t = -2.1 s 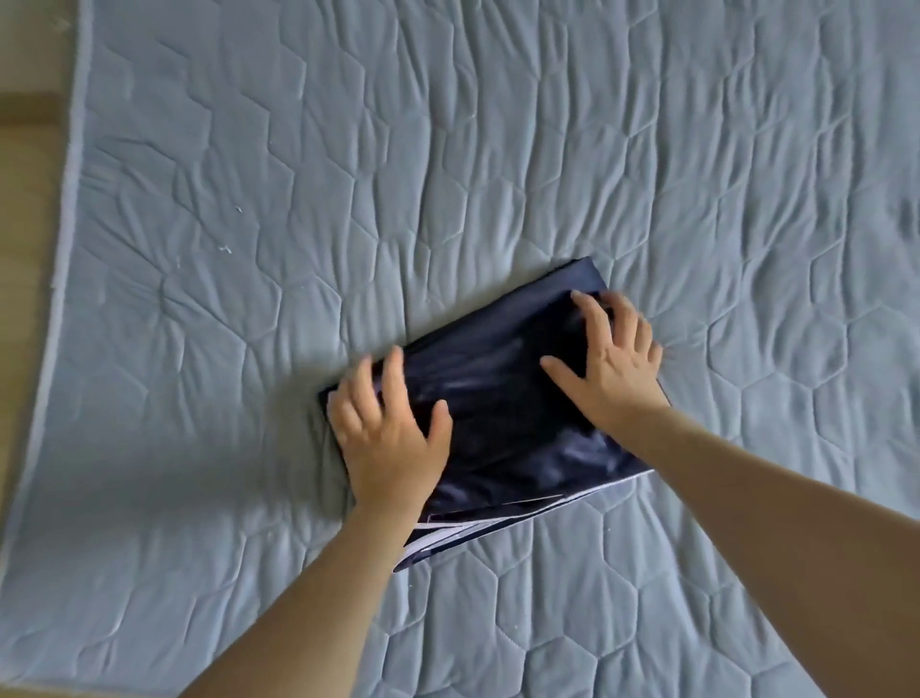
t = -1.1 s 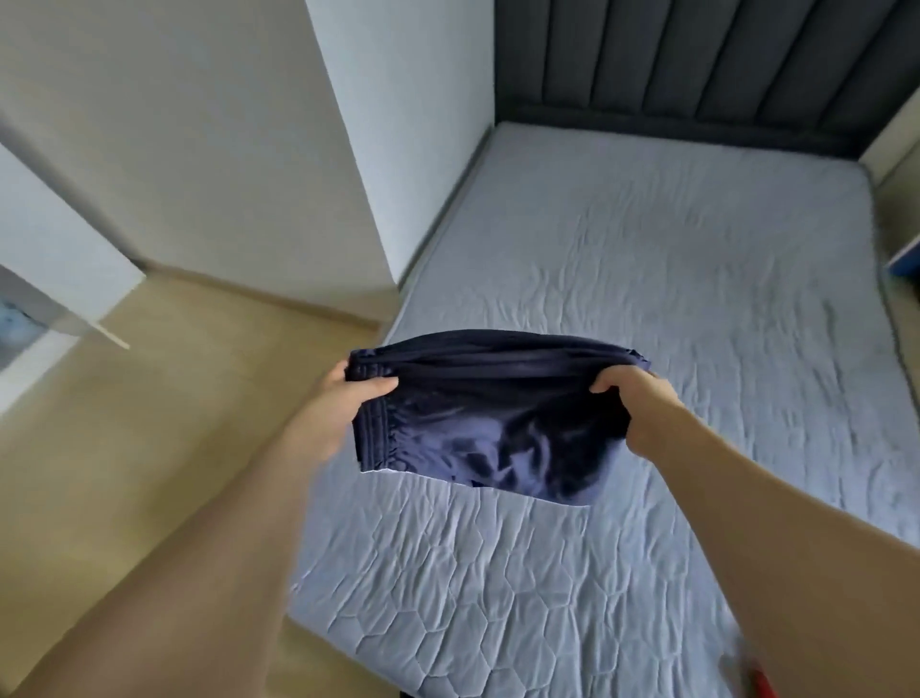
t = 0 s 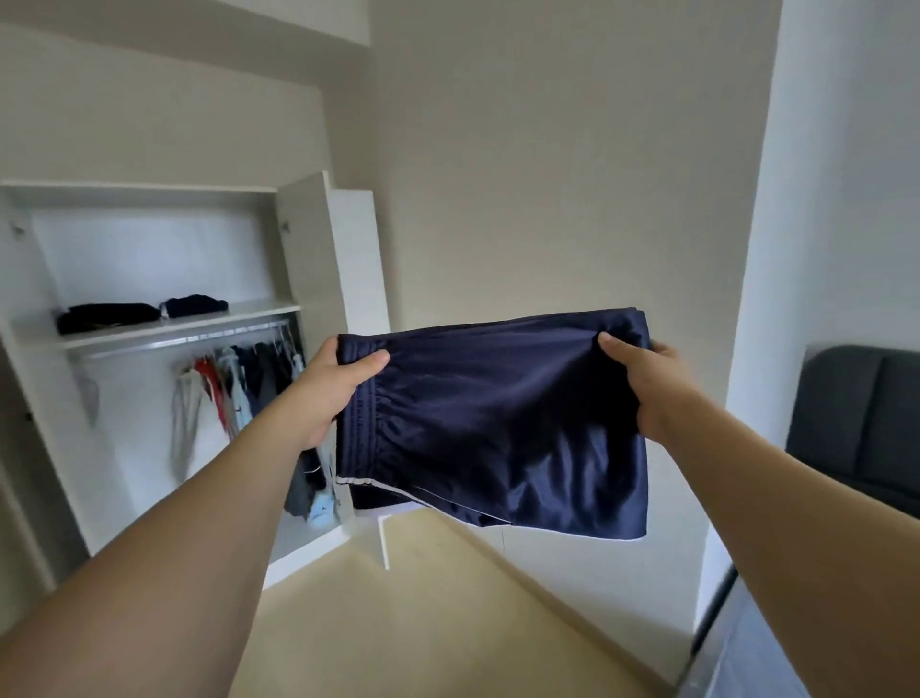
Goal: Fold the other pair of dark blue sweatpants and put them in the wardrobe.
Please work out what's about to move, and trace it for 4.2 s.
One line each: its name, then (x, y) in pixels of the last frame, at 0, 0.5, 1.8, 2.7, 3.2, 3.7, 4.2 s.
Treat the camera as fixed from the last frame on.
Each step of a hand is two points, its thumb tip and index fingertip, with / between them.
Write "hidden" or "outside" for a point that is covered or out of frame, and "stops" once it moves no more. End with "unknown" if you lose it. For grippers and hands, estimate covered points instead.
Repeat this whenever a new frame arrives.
dark blue folded sweatpants with white trim: (496, 423) (382, 349) (227, 311) (190, 278) (182, 298) (186, 302) (191, 307)
left hand: (390, 346)/(378, 340) (314, 310)/(302, 308) (179, 297)/(172, 300) (168, 281)/(169, 283) (168, 301)/(165, 306) (172, 291)/(173, 297) (158, 293)/(158, 296)
right hand: (593, 336)/(595, 341) (445, 300)/(451, 305) (266, 283)/(272, 282) (209, 246)/(212, 242) (171, 292)/(171, 281) (211, 293)/(209, 295) (207, 286)/(205, 290)

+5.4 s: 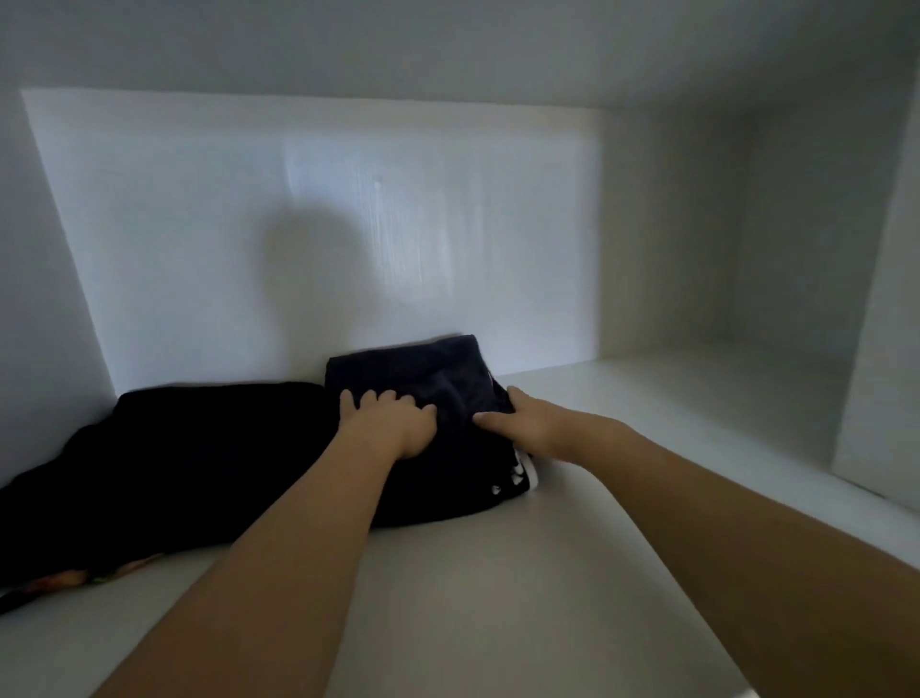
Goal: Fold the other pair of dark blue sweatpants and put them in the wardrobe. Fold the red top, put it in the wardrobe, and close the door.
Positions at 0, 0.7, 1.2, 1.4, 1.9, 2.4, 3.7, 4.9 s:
left hand: (426, 405)/(406, 401) outside unknown
right hand: (472, 414)/(482, 402) outside unknown

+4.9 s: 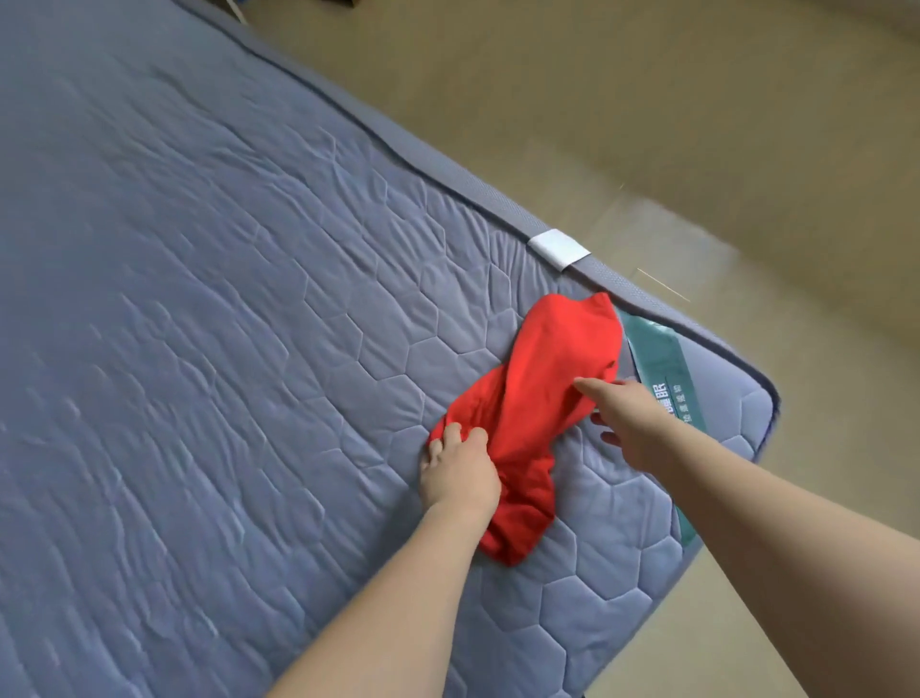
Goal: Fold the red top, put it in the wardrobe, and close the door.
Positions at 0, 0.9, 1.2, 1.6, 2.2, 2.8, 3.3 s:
red polo shirt: (529, 410) (272, 465) outside outside outside outside outside
left hand: (486, 456)/(480, 437) (318, 572)/(274, 510) (41, 684)/(50, 654) outside outside outside outside
right hand: (572, 384)/(578, 397) (139, 450)/(131, 458) outside outside outside outside (149, 665)/(154, 661)

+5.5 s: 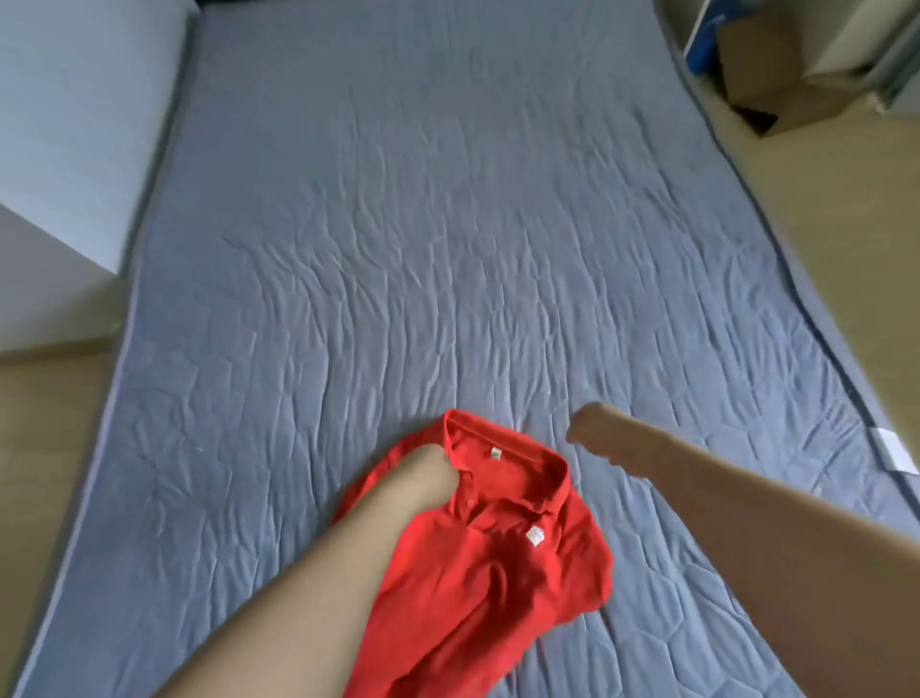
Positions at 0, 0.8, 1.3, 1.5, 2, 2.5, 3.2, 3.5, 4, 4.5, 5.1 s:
red polo shirt: (467, 576) (446, 504) (417, 526) (401, 501) (398, 488) (378, 515) (407, 583) (424, 555) (440, 514) (420, 541) (417, 536)
left hand: (445, 466)/(448, 473) (450, 373)/(448, 370) (353, 466)/(354, 472) (297, 381)/(297, 384) (318, 556)/(294, 556) (231, 584)/(217, 587) (315, 555)/(316, 538) (389, 412)/(385, 394) (400, 372)/(398, 367) (303, 444)/(277, 457) (327, 431)/(315, 435)
right hand: (575, 434)/(571, 435) (521, 384)/(517, 389) (512, 509)/(508, 508) (550, 432)/(557, 434) (414, 560)/(429, 563) (467, 617)/(466, 644) (490, 560)/(505, 546) (483, 419)/(499, 408) (471, 371)/(467, 375) (524, 437)/(557, 446) (509, 427)/(525, 406)

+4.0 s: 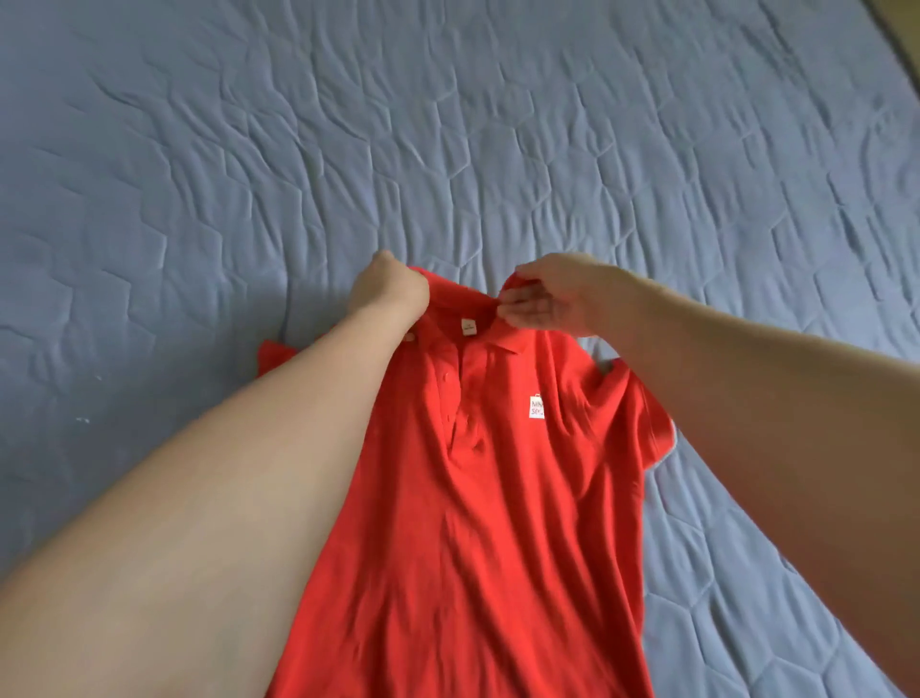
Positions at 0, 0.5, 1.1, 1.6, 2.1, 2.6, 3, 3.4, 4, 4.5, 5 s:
red polo shirt: (482, 504) (468, 540) (477, 533) (480, 515) (478, 500) (481, 500) (510, 505) (485, 511) (478, 518) (473, 512) (487, 515)
left hand: (404, 284)/(399, 279) (251, 404)/(211, 425) (290, 383)/(269, 390) (198, 441)/(215, 440) (181, 456)/(178, 436) (184, 443)/(195, 438) (268, 411)/(287, 405) (315, 351)/(319, 348) (293, 465)/(281, 464) (386, 331)/(393, 273) (577, 362)/(611, 338)
right hand: (522, 279)/(517, 285) (603, 382)/(651, 393) (597, 366)/(617, 332) (348, 332)/(346, 323) (269, 343)/(245, 354) (271, 350)/(262, 348) (335, 375)/(352, 381) (358, 416)/(367, 418) (420, 405)/(424, 390) (532, 340)/(558, 272) (619, 416)/(621, 421)

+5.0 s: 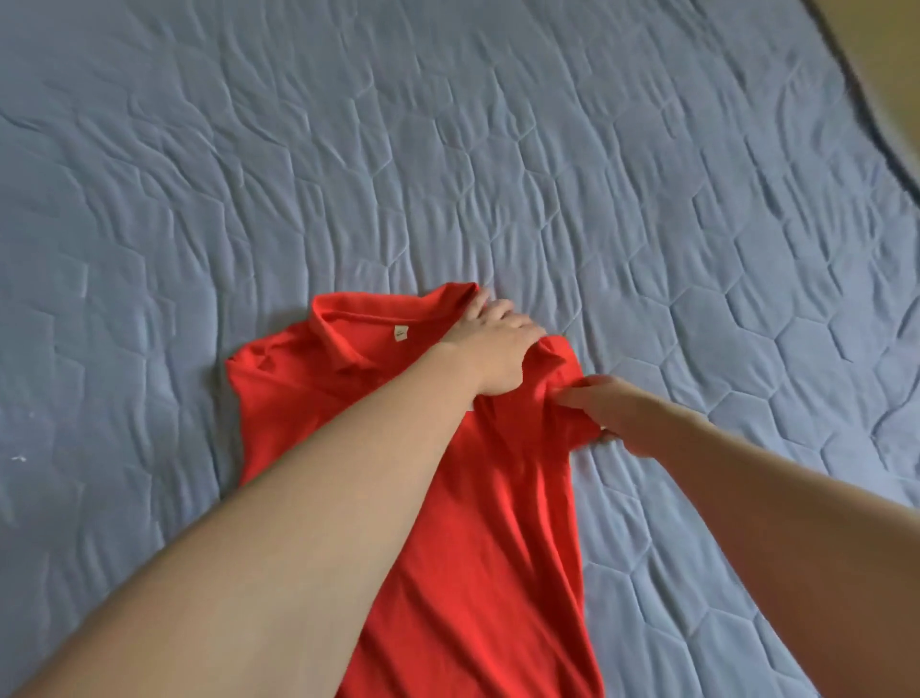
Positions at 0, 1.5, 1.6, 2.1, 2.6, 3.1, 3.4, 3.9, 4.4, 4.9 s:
red polo shirt: (460, 504) (434, 536) (422, 530) (425, 524) (445, 541) (449, 565) (449, 565) (449, 565) (435, 542) (419, 510)
left hand: (507, 352)/(541, 324) (458, 406)/(487, 385) (430, 382)/(460, 352) (317, 339)/(333, 327) (367, 392)/(356, 351) (334, 388)/(280, 363) (333, 392)/(281, 360) (307, 491)/(245, 455) outside outside
right hand: (552, 400)/(553, 405) (527, 495)/(521, 472) (518, 442)/(519, 425) (453, 337)/(457, 329) (411, 411)/(427, 358) (453, 404)/(476, 349) (456, 400)/(477, 347) (505, 476)/(571, 435) outside outside

